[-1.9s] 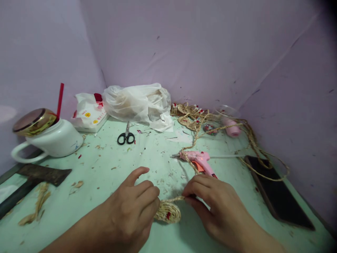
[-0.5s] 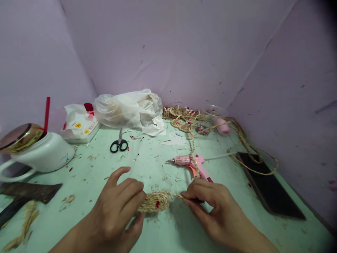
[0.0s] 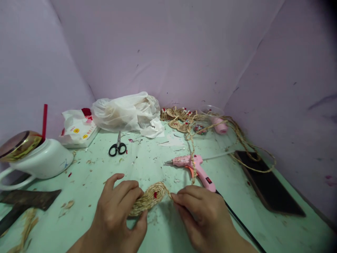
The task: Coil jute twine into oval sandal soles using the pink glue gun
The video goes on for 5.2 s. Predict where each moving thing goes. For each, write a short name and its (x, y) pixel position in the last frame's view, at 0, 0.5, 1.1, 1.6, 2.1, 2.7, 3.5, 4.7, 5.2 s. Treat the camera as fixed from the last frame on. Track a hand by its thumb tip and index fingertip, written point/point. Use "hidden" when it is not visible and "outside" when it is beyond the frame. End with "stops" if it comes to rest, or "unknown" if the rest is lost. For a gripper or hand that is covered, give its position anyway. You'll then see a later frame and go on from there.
left hand: (141, 206)/(147, 198) (145, 203)/(149, 198) (147, 205)/(150, 201) (149, 205)/(151, 203) stops
right hand: (180, 202)/(170, 205) (175, 203)/(168, 205) (169, 207)/(162, 211) (170, 220)/(158, 208) (170, 216)/(159, 215) (168, 216)/(158, 212) (169, 214)/(159, 208) (169, 217)/(160, 213) (169, 217)/(160, 214)

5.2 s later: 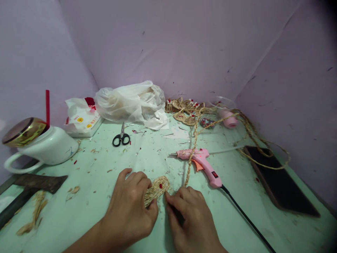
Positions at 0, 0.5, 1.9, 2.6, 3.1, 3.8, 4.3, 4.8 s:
oval coiled jute sole: (156, 190) (157, 189) (157, 189) (157, 190) (155, 193) (176, 203) (168, 204) (160, 187)
long braided jute twine: (195, 145) (195, 145) (193, 145) (193, 146) (193, 145) (169, 144) stops
left hand: (152, 196)/(153, 194) (152, 196)/(153, 193) (153, 196)/(153, 194) (152, 196)/(152, 194) (151, 200)/(152, 197) (163, 211)/(167, 209) (157, 206)/(164, 201) (153, 187)/(152, 191)
right hand: (172, 207)/(163, 204) (171, 206)/(162, 203) (172, 207)/(163, 203) (171, 206)/(163, 202) (171, 207)/(166, 206) (178, 204)/(173, 176) (174, 200)/(171, 177) (204, 180)/(212, 167)

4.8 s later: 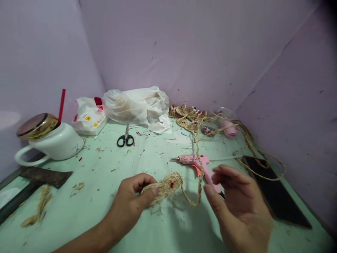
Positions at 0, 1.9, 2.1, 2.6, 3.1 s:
oval coiled jute sole: (163, 188) (152, 184) (154, 187) stops
pink hot glue gun: (200, 162) (213, 177) (210, 180) stops
left hand: (157, 188)/(156, 191) (156, 184)/(157, 182) (158, 186)/(160, 186) stops
right hand: (207, 184)/(214, 172) (213, 196)/(203, 182) (211, 199)/(200, 181) (207, 199)/(200, 181) (208, 199)/(200, 185)

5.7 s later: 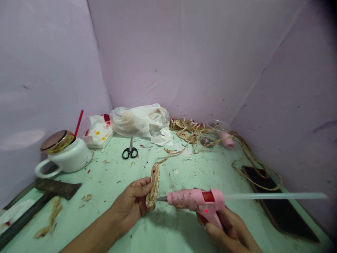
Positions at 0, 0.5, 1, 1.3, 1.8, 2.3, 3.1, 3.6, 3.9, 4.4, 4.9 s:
oval coiled jute sole: (153, 187) (149, 184) (154, 193) (153, 190) (154, 192) (155, 192) (157, 194) (155, 191) (155, 191) (155, 191) (152, 188)
pink hot glue gun: (203, 202) (194, 170) stops
long braided jute twine: (178, 153) (178, 153) (174, 168) (174, 173) (197, 149) (199, 153) (199, 156) (193, 158) (194, 160) (193, 160) (191, 160)
left hand: (157, 186)/(156, 185) (153, 183)/(152, 184) (157, 190)/(157, 194) (157, 188)/(156, 192) (159, 190)/(156, 193) (161, 190)/(157, 194) (162, 192)/(158, 194) (160, 190)/(156, 192) (160, 190)/(155, 192) (160, 190)/(155, 191) (161, 189)/(155, 188)
right hand: (205, 221)/(199, 221) (197, 176)/(202, 187) (184, 162)/(165, 160) (179, 181)/(183, 183) (182, 186)/(187, 200) (180, 188)/(186, 193) (174, 201)/(166, 204) (166, 205)/(162, 207) (166, 207)/(162, 207) (165, 210)/(158, 216) (157, 218)/(163, 191)

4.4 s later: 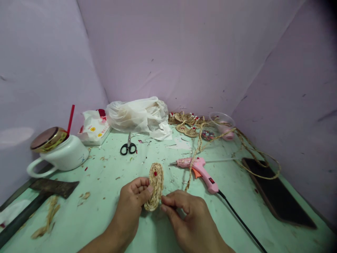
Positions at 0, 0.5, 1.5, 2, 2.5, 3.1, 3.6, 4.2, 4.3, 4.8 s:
oval coiled jute sole: (155, 187) (152, 184) (162, 200) (164, 202) (164, 202) (162, 201) (163, 202) (162, 201) (160, 200) (159, 200)
left hand: (160, 186)/(155, 187) (161, 185)/(155, 183) (158, 203)/(161, 194) (159, 203)/(164, 195) (160, 204)/(164, 198) (153, 208)/(161, 191) (153, 210)/(159, 201) (154, 207)/(161, 198) (153, 206)/(161, 197) (155, 207)/(159, 201)
right hand: (166, 206)/(159, 211) (157, 213)/(163, 186) (173, 207)/(166, 190) (179, 193)/(174, 196) (178, 204)/(177, 209) (169, 210)/(169, 199) (171, 210)/(165, 198) (173, 208)/(164, 197) (173, 209)/(163, 199) (175, 211)/(162, 203)

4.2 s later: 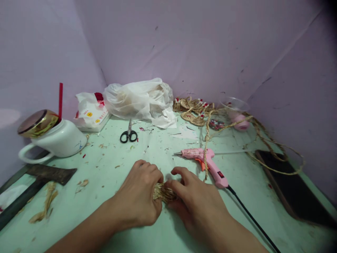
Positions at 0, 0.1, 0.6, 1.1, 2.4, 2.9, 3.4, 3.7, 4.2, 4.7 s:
oval coiled jute sole: (163, 192) (162, 192) (160, 191) (165, 193) (141, 189) (131, 171) (135, 163) (135, 162) (132, 166) (157, 190)
long braided jute twine: (206, 143) (205, 143) (205, 144) (204, 144) (190, 139) (218, 98) (242, 63) outside (307, 43) (191, 168)
left hand: (155, 198)/(162, 189) (154, 197)/(162, 189) (156, 198)/(160, 193) (154, 201)/(159, 195) (131, 193)/(136, 184) (123, 172)/(122, 165) (131, 165)/(132, 156) (132, 167)/(131, 156) (130, 170)/(130, 159) (148, 193)/(155, 186)
right hand: (175, 200)/(166, 188) (176, 200)/(165, 190) (177, 202)/(164, 194) (176, 198)/(173, 197) (225, 137)/(216, 144) unknown

